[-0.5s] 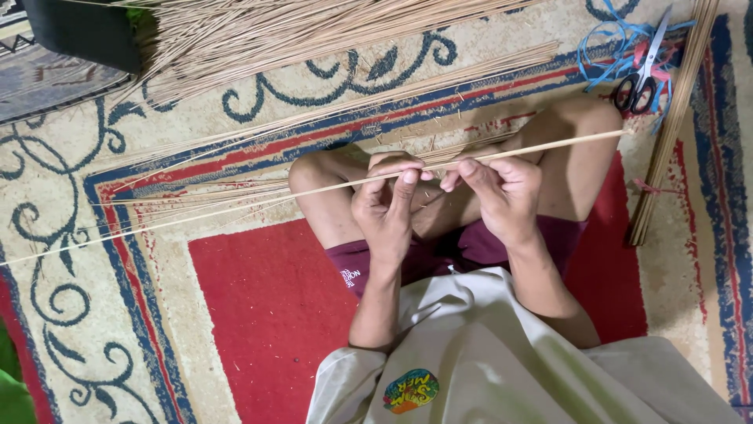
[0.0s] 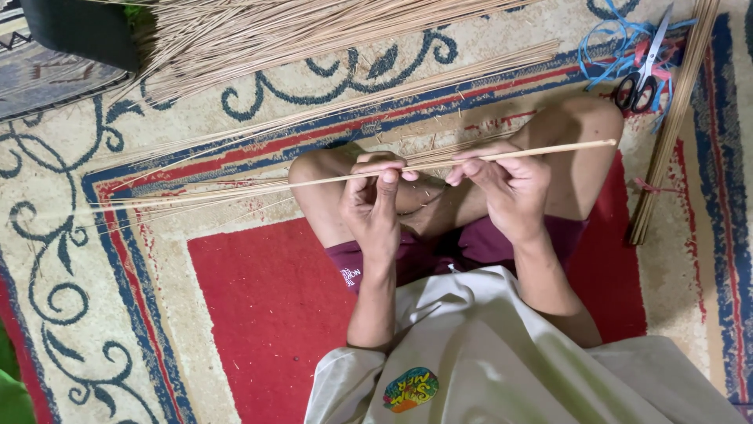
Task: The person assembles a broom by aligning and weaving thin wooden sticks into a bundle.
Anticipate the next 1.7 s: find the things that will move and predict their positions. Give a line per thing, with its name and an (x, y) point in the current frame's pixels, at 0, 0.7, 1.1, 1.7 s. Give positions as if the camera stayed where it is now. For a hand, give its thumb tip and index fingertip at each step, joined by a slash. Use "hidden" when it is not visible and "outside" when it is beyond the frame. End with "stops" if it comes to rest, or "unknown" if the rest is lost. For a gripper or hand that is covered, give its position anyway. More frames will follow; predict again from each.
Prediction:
long thin wooden stick: (321, 181) (273, 198) (274, 191) (239, 198)
left hand: (393, 166)/(402, 163) (397, 168)/(423, 164) (397, 176)/(416, 165) (405, 171)/(406, 167)
right hand: (463, 162)/(456, 162) (493, 152)/(477, 150) (489, 154)/(472, 154) (473, 163)/(459, 160)

